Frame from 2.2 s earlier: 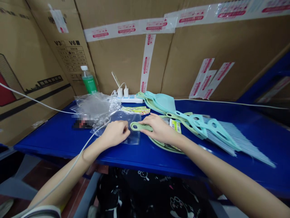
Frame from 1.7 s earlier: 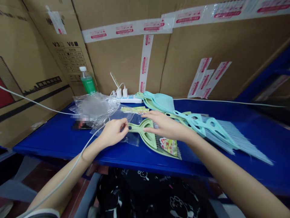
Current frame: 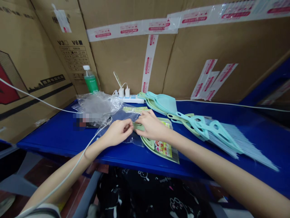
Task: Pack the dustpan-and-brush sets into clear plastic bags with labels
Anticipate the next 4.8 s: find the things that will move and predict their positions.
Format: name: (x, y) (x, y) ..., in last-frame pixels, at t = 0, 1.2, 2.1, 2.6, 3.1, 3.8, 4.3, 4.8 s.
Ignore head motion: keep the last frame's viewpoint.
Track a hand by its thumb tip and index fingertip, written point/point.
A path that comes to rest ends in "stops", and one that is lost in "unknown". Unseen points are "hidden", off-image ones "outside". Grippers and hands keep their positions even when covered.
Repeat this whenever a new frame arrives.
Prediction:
green dustpan-and-brush set with label: (159, 139) (157, 136) (155, 134) (155, 134) (155, 134) (149, 127) (147, 125) (145, 125)
clear plastic bag: (127, 130) (126, 128) (127, 128) (127, 129) (128, 130) (136, 128) (137, 126) (140, 126)
left hand: (132, 128)/(129, 132) (117, 118)/(117, 115) (119, 119)/(116, 115) (122, 121)/(119, 116) (127, 124)/(123, 113) (124, 121)/(118, 117) (123, 118)/(117, 117) (122, 118)/(120, 115)
right hand: (135, 130)/(137, 131) (133, 127)/(135, 124) (134, 128)/(132, 123) (132, 129)/(131, 126) (134, 128)/(131, 124) (152, 105)/(151, 112) (155, 104)/(149, 111) (157, 108)/(152, 110)

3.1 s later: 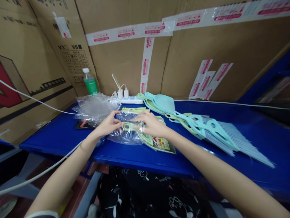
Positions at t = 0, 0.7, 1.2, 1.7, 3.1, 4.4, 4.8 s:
green dustpan-and-brush set with label: (153, 134) (148, 127) (145, 125) (143, 125) (142, 125) (142, 132) (140, 133)
clear plastic bag: (127, 130) (135, 128) (136, 126) (138, 126) (148, 126) (147, 139) (143, 141)
left hand: (125, 124)/(122, 114) (123, 121)/(117, 118) (122, 118)/(116, 117) (121, 118)/(119, 116) (118, 119)/(121, 116) (129, 127)/(132, 130) (126, 125)/(132, 124)
right hand: (133, 128)/(130, 125) (150, 105)/(149, 112) (153, 105)/(147, 111) (155, 108)/(150, 110) (156, 116)/(152, 109) (161, 124)/(156, 124) (158, 135)/(161, 132)

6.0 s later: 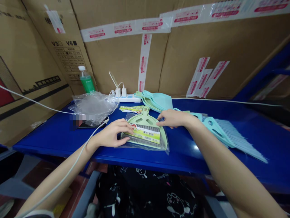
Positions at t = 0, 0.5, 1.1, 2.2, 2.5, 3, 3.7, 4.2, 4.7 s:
left hand: (130, 138)/(135, 138) (128, 132)/(135, 135) (135, 138)/(135, 137) (137, 137)/(137, 135) (136, 137)/(137, 134) (132, 133)/(136, 134) (133, 139)/(139, 140) (131, 139)/(137, 142) (130, 143)/(133, 146)
right hand: (157, 125)/(158, 128) (156, 125)/(159, 128) (156, 125)/(161, 129) (156, 125)/(163, 130) (156, 125)/(162, 129) (156, 125)/(160, 129) (155, 123)/(153, 118) (148, 148)/(147, 143) (148, 145)/(148, 145)

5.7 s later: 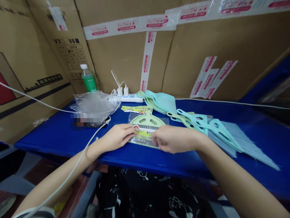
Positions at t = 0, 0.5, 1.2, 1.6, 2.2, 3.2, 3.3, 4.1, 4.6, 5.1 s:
left hand: (134, 134)/(136, 137) (135, 132)/(134, 135) (132, 130)/(137, 132) (134, 133)/(144, 134) (137, 134)/(143, 132) (122, 127)/(128, 130) (121, 127)/(129, 131) (127, 136)/(138, 134) (126, 135)/(137, 133) (124, 132)/(131, 133)
right hand: (162, 147)/(158, 149) (163, 134)/(159, 137) (165, 131)/(157, 128) (166, 129)/(159, 126) (154, 137)/(148, 134) (172, 135)/(160, 133) (173, 135)/(161, 133) (164, 140)/(152, 137) (166, 136)/(155, 134) (168, 133)/(163, 134)

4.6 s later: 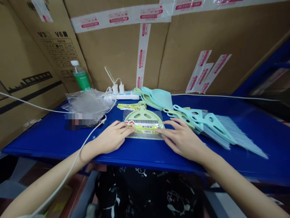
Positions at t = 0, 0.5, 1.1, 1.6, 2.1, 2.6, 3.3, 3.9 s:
green dustpan-and-brush set with label: (143, 122) (143, 123) (143, 125) (144, 126) (145, 128) stops
clear plastic bag: (143, 125) (143, 125) (144, 128) (144, 128) (146, 130) stops
left hand: (123, 134)/(134, 131) (120, 131)/(128, 132) (126, 137)/(131, 139) (124, 139)/(132, 142) (126, 140)/(133, 141) stops
right hand: (163, 133)/(152, 131) (165, 130)/(160, 131) (169, 128)/(158, 127) (169, 127)/(159, 123) (170, 127)/(160, 120) (170, 125)/(161, 120) (171, 125)/(160, 121) (167, 124)/(164, 112)

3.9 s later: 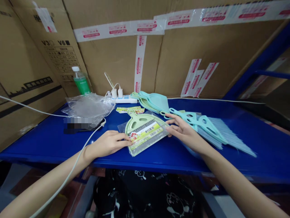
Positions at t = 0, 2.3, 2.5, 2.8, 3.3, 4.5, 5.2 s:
green dustpan-and-brush set with label: (144, 131) hidden (186, 103) (189, 102) stops
clear plastic bag: (144, 133) hidden (188, 103) (191, 102) stops
left hand: (127, 143)/(132, 145) (127, 144)/(134, 146) (128, 145)/(133, 146) (128, 145)/(133, 146) (130, 145)/(132, 147) (132, 138)/(138, 134) (150, 116)/(155, 112)

